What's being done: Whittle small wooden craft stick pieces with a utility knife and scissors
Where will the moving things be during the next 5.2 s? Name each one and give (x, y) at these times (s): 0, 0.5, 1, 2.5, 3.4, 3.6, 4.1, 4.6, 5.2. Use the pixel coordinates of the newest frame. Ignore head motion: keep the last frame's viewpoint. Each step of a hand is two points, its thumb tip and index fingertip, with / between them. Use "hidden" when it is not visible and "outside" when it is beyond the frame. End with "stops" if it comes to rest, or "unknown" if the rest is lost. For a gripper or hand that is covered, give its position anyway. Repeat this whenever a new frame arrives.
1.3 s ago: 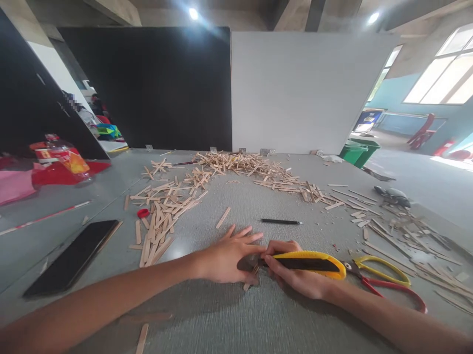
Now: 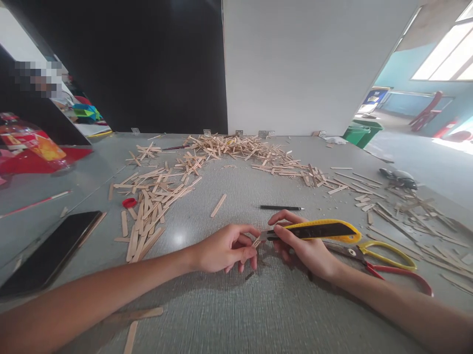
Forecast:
yellow and black utility knife: (314, 231) (318, 254) (319, 256) (316, 258) (313, 250) (311, 277) (303, 227) (303, 224) (304, 220)
left hand: (264, 252)/(264, 244) (263, 251)/(264, 247) (263, 253)/(266, 243) (263, 257)/(262, 256) (259, 257)/(262, 255) (260, 259)/(260, 258) (265, 262)/(275, 237) (267, 256)/(273, 234) (266, 251)/(269, 240)
right hand: (272, 225)/(271, 230) (271, 242)/(259, 240) (271, 244)/(258, 241) (268, 249)/(254, 247) (264, 247)/(254, 250) (262, 258)/(253, 258) (268, 229)/(264, 242) (270, 225)/(262, 234) (275, 215)/(264, 228)

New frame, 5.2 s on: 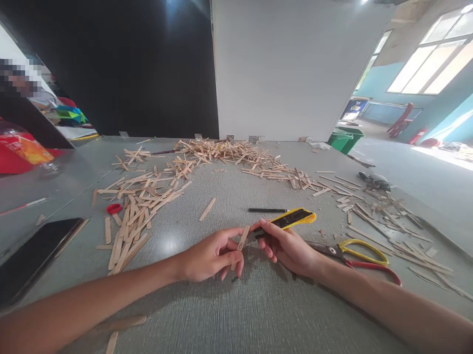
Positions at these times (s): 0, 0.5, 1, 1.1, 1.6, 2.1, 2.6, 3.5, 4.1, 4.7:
yellow and black utility knife: (287, 221) (289, 230) (281, 209) (286, 222) (276, 238) (277, 238) (277, 247) (280, 239) stops
small notched wooden craft stick: (242, 242) (234, 229) (235, 228) (235, 228) (237, 228) (237, 229) (242, 238) (239, 240) (239, 231) (236, 234)
left hand: (251, 253)/(255, 243) (244, 233)/(242, 229) (241, 237)/(243, 231) (241, 236)/(243, 231) (242, 239)/(243, 228) (242, 238)/(244, 228) (244, 258)/(249, 249) (246, 253)/(248, 240) (247, 243)/(246, 235) (245, 242)/(244, 229)
right hand: (259, 218)/(251, 230) (273, 218)/(272, 195) (284, 197)/(270, 182) (273, 215)/(268, 183) (269, 241)/(247, 230) (270, 241)/(247, 229) (294, 250)/(252, 235) (266, 243)/(246, 241) (266, 238)/(246, 233) (267, 235)/(247, 226)

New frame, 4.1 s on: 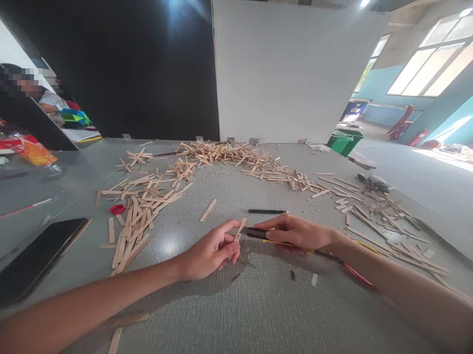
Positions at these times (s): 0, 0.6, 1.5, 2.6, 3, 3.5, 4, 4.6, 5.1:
yellow and black utility knife: (279, 238) (277, 237) (273, 241) (270, 245) (273, 245) (267, 240) (277, 230) (275, 239) (277, 242)
small notched wooden craft stick: (239, 231) (237, 234) (238, 233) (237, 233) (237, 233) (244, 240) (229, 224) (235, 224) (237, 226)
left hand: (247, 243)/(246, 235) (245, 241)/(244, 229) (242, 246)/(246, 243) (241, 243)/(246, 233) (240, 244)/(246, 229) (240, 254)/(246, 228) (234, 229)/(237, 231) (240, 232)/(244, 230) (241, 236)/(246, 235)
right hand: (265, 238)/(246, 233) (267, 235)/(247, 226) (281, 249)/(248, 235) (275, 245)/(247, 233) (283, 246)/(248, 233) (272, 238)/(254, 220) (272, 235)/(264, 223) (272, 245)/(252, 228) (271, 246)/(254, 233)

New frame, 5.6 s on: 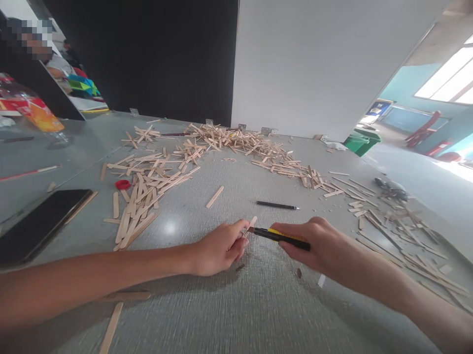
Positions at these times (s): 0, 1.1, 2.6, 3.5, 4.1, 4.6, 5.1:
yellow and black utility knife: (290, 240) (284, 228) (288, 240) (282, 230) (287, 225) stops
small notched wooden craft stick: (250, 227) (247, 224) (247, 223) (240, 215) (246, 216) (248, 224) (250, 219)
left hand: (251, 244)/(248, 247) (252, 235)/(251, 233) (250, 238)/(252, 235) (247, 227)/(243, 231) (249, 228)/(247, 232) (255, 232)/(252, 239) (253, 229)/(254, 233)
right hand: (281, 247)/(274, 247) (279, 232)/(263, 231) (279, 246)/(270, 237) (271, 233)/(261, 238) (278, 232)/(267, 231) (282, 233)/(272, 236) (281, 230)/(263, 229)

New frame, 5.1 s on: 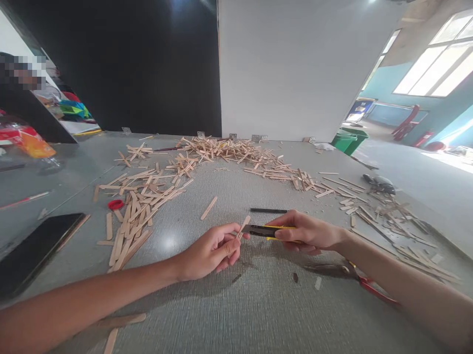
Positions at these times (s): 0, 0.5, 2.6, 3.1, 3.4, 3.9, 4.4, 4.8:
yellow and black utility knife: (279, 233) (289, 225) hidden hidden hidden (284, 249) (280, 247) (265, 251)
small notched wooden craft stick: (242, 228) (241, 230) (244, 225) (245, 227) (245, 230) (248, 255) stops
left hand: (245, 238)/(248, 241) (245, 235)/(245, 236) (230, 237)/(247, 234) (229, 239)/(248, 239) (232, 242)/(248, 232) (248, 250)/(247, 252) (249, 251)/(241, 253) (250, 253)/(241, 249)
right hand: (272, 236)/(257, 236) (283, 226)/(269, 230) unknown

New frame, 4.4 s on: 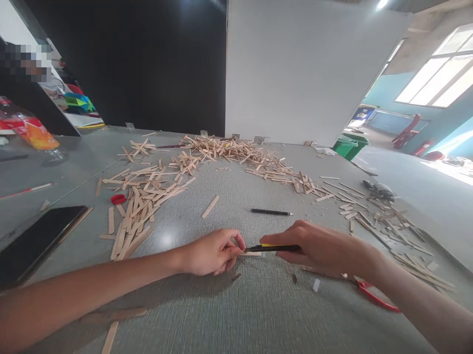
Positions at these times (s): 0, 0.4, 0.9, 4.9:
yellow and black utility knife: (281, 248) (265, 251) (320, 238) (285, 265)
small notched wooden craft stick: (249, 254) (249, 253) (250, 251) (233, 224)
left hand: (251, 250)/(242, 253) (251, 253)/(242, 249) (248, 253)/(244, 243) (239, 236)/(239, 227)
right hand: (278, 253)/(263, 254) (283, 260)/(262, 253) (310, 247)/(285, 230) (274, 264)/(262, 234)

